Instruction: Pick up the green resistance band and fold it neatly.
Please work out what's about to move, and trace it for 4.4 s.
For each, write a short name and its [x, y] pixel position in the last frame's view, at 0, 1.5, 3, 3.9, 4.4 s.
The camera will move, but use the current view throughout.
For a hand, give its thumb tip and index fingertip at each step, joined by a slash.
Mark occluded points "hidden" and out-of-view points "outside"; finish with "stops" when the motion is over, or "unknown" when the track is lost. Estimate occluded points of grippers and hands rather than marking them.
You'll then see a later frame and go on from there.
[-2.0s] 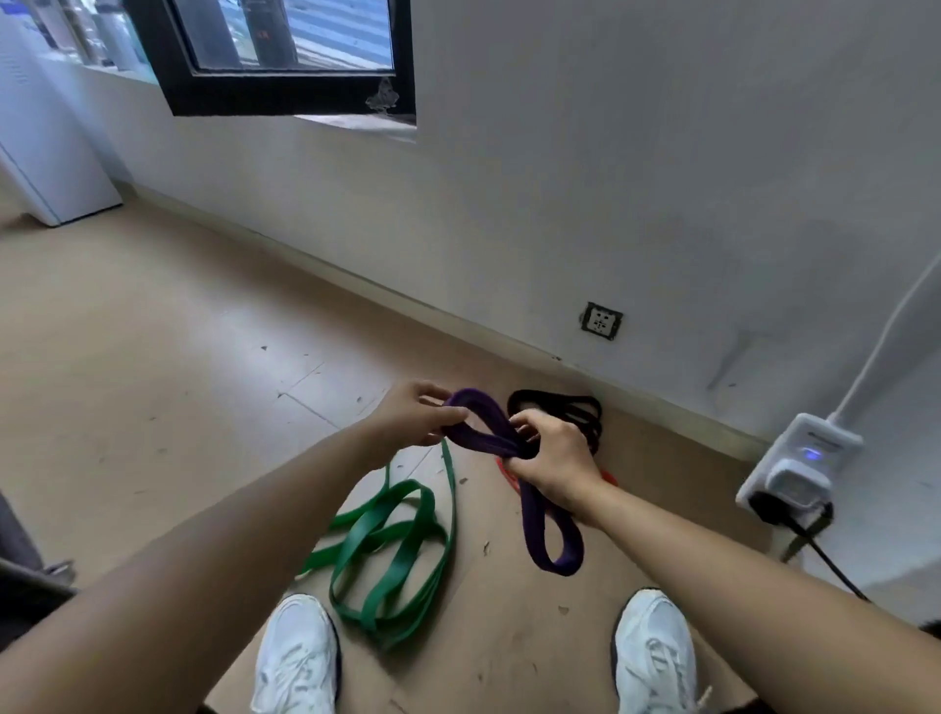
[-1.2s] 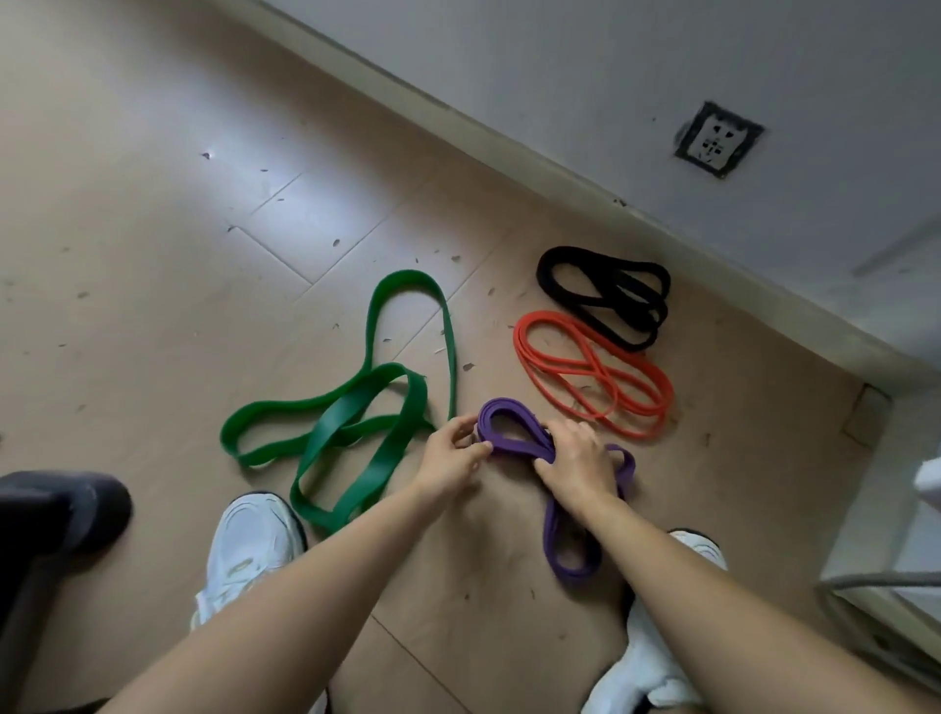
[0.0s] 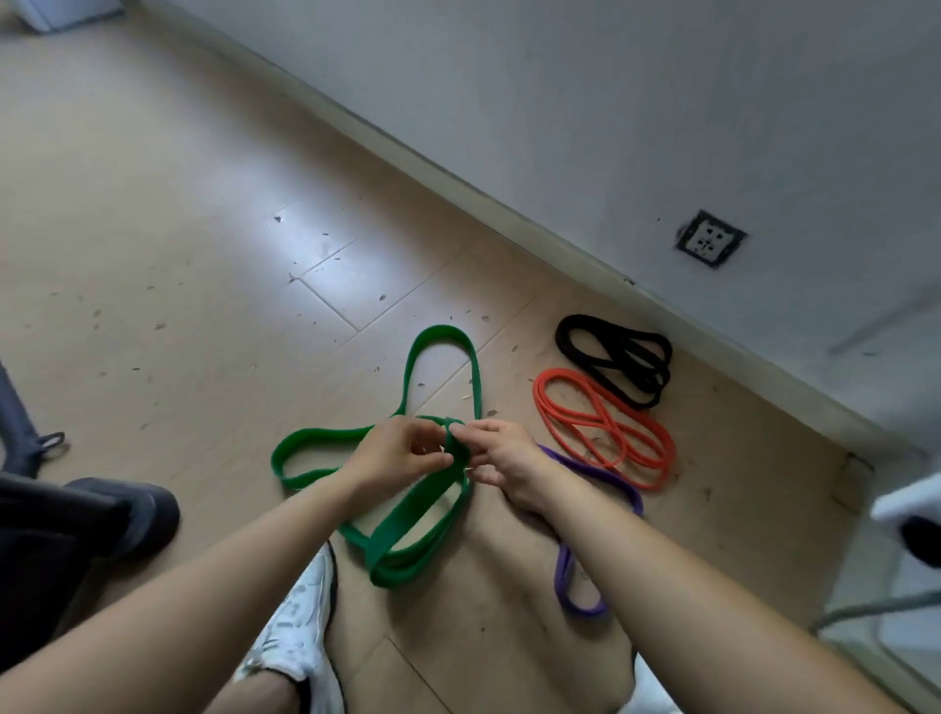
green resistance band: [404, 471] [474, 344] [460, 253] [472, 231] [504, 238]
left hand: [454, 457]/[458, 445] [530, 212]/[545, 174] [487, 254]/[494, 224] [644, 11]/[609, 52] [542, 223]/[554, 176]
right hand: [450, 435]/[454, 434] outside outside [619, 248]/[596, 216] [728, 23]/[690, 2]

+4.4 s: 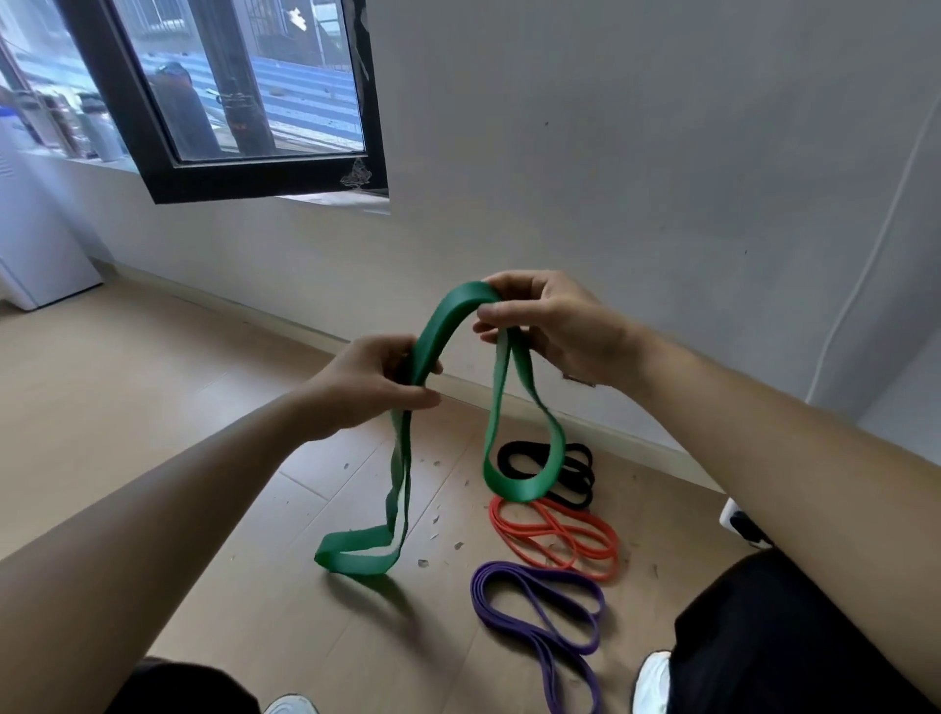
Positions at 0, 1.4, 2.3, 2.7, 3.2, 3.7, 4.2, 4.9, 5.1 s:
green resistance band: [426, 405] [438, 450] [463, 414] [482, 399] [468, 392] [438, 405] [427, 427] [458, 415] [444, 427]
left hand: [435, 400]/[437, 376] [441, 383]/[444, 358] [505, 409]/[488, 345] [502, 388]/[489, 345] [500, 393]/[479, 369] [454, 362]/[446, 330] [474, 396]/[482, 364] [484, 387]/[484, 355] [477, 384]/[480, 348]
right hand: [480, 319]/[469, 308] [463, 327]/[455, 310] [494, 267]/[488, 246] [542, 226]/[527, 225] [576, 243]/[550, 242] [553, 339]/[533, 309] [480, 383]/[458, 323] [508, 331]/[497, 319] [514, 378]/[498, 345]

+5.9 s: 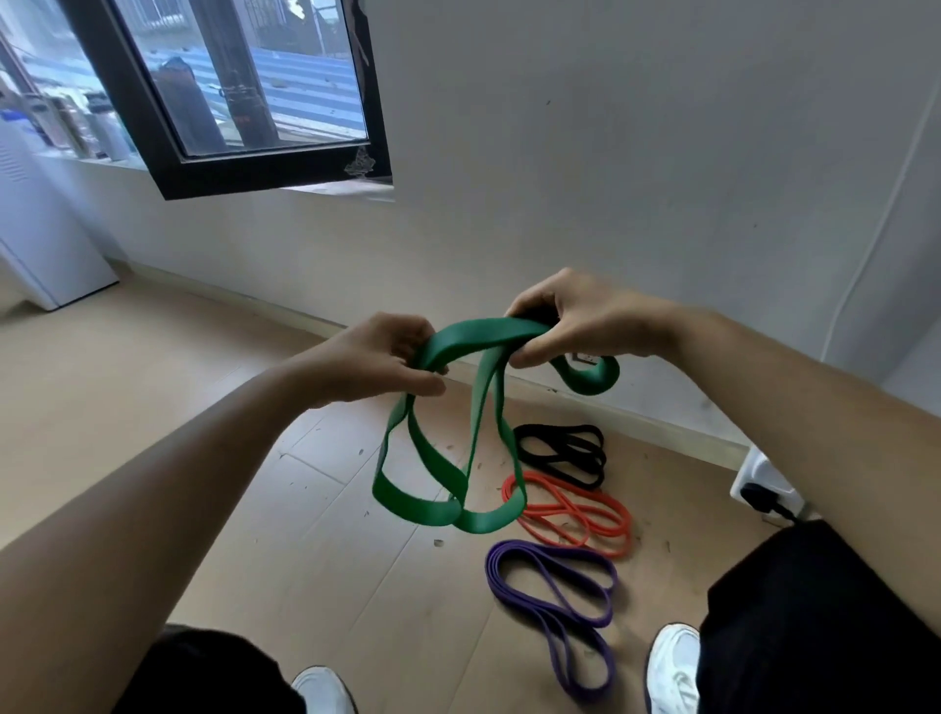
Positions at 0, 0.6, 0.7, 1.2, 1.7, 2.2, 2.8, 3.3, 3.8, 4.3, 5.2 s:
green resistance band: [473, 397] [491, 394] [493, 394] [503, 372] [507, 363] [468, 374] [463, 385] [469, 354] [464, 408] [462, 478] outside
left hand: [437, 387]/[437, 368] [467, 400]/[474, 377] [480, 395]/[487, 368] [507, 378]/[500, 352] [525, 370]/[509, 345] [468, 367]/[471, 336] [474, 335]/[477, 317] [453, 371]/[452, 344] [433, 384]/[437, 372] [447, 407]/[449, 408] [457, 654]/[457, 665]
right hand: [511, 362]/[503, 345] [507, 328]/[498, 309] [507, 322]/[501, 304] [550, 266]/[534, 258] [571, 238]/[550, 237] [578, 390]/[568, 374] [468, 369]/[464, 349] [513, 311]/[498, 294] [530, 383]/[513, 367] [473, 429]/[466, 418] [480, 660]/[487, 653]

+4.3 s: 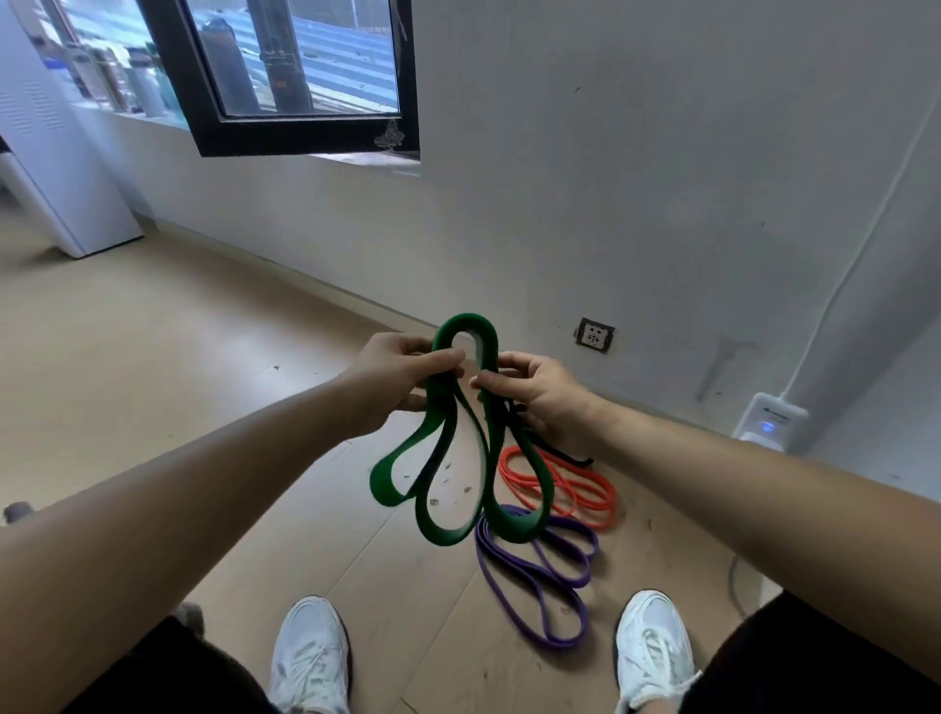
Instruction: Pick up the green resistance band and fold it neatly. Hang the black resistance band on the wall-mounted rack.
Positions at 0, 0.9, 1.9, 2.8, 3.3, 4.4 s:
green resistance band: [463, 434] [475, 685] [483, 688] [455, 658] [455, 658] hidden
black resistance band: [559, 446] [559, 446] [559, 446] [559, 446] [550, 432] [559, 365]
left hand: [458, 354]/[459, 358] [445, 594]/[443, 605] [454, 633]/[448, 628] [500, 482]/[507, 483] [517, 417]/[502, 422] [544, 347]/[539, 342]
right hand: [479, 378]/[474, 370] [465, 602]/[472, 597] [482, 610]/[480, 584] [557, 466]/[555, 466] [546, 411]/[548, 406] [570, 361]/[569, 355]

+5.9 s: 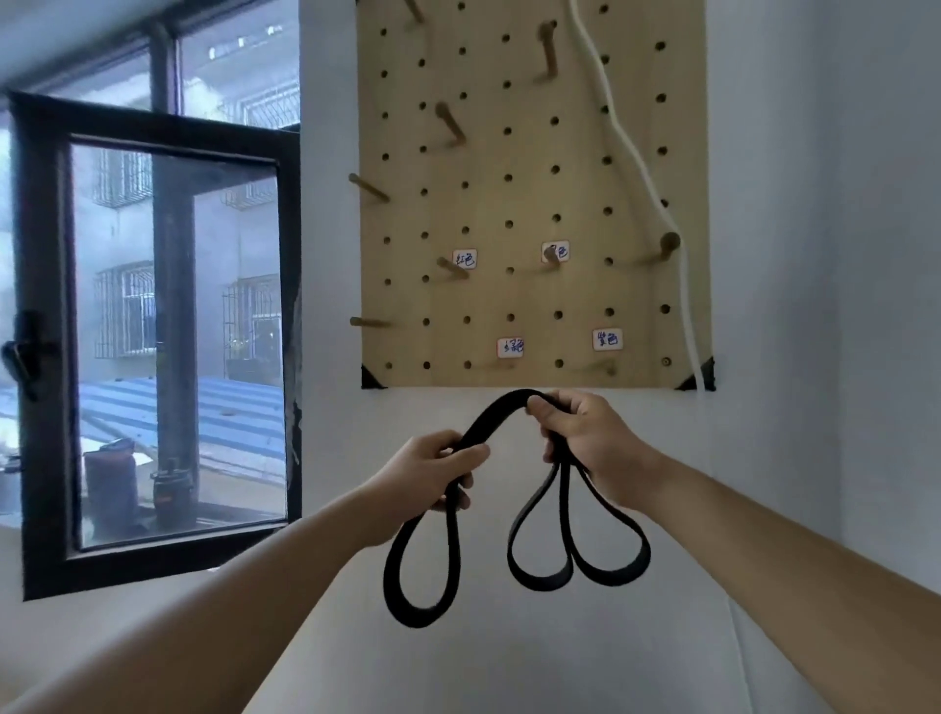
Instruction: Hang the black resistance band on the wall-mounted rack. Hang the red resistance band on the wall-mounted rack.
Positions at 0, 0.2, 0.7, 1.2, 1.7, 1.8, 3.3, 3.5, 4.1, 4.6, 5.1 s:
black resistance band: [515, 493] [545, 463] [570, 356] [556, 299] [557, 330] [556, 329] [555, 333] [564, 330] [555, 331] [560, 352] [560, 352]
left hand: [488, 445]/[482, 463] [513, 429]/[504, 419] [525, 305]/[513, 302] [528, 248]/[514, 246] [548, 295]/[538, 283] [545, 305]/[538, 281] [523, 313]/[536, 337] [521, 309]/[536, 342] [495, 307]/[522, 342] [479, 402]/[497, 421] outside
right hand: [528, 399]/[522, 417] [568, 377]/[562, 395] [593, 287]/[579, 288] [570, 246]/[585, 238] [567, 307]/[571, 285] [570, 314]/[570, 286] [564, 316]/[564, 339] [581, 296]/[576, 322] [596, 279]/[564, 333] [591, 398]/[582, 402] outside

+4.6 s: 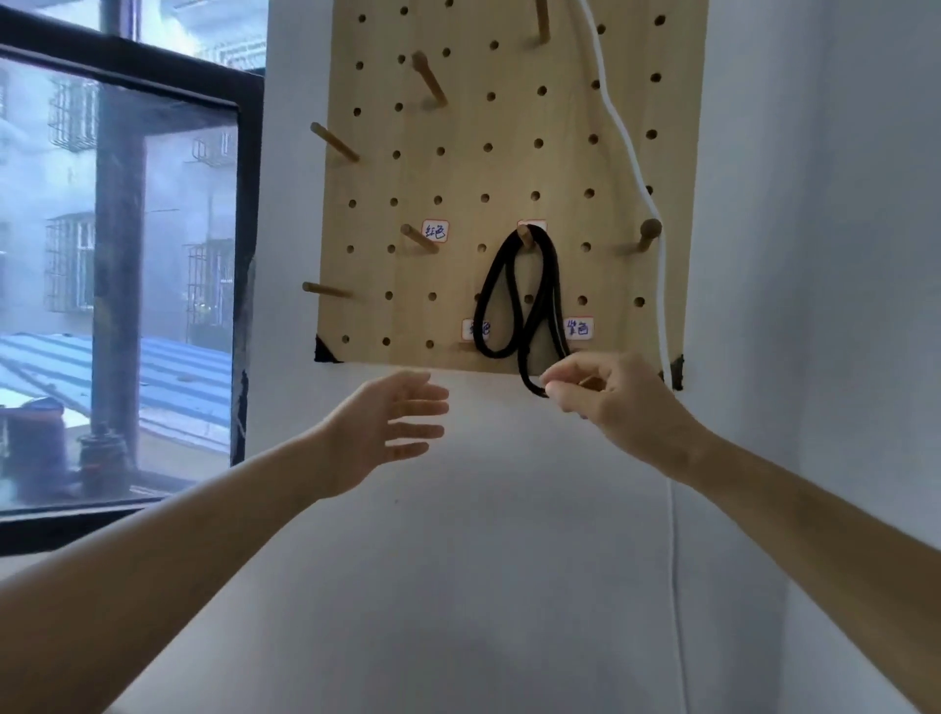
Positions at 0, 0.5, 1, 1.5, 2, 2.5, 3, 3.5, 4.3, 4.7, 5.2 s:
red resistance band: hidden outside outside outside outside outside outside outside [395, 532] [388, 420] [402, 320]
left hand: [429, 382]/[449, 404] outside outside outside outside outside outside outside [366, 491]/[374, 490] [348, 329]/[355, 344] [338, 227]/[355, 234]
right hand: [550, 386]/[541, 389] outside outside outside outside outside outside outside [419, 436]/[421, 448] [429, 344]/[424, 336] [438, 258]/[439, 251]

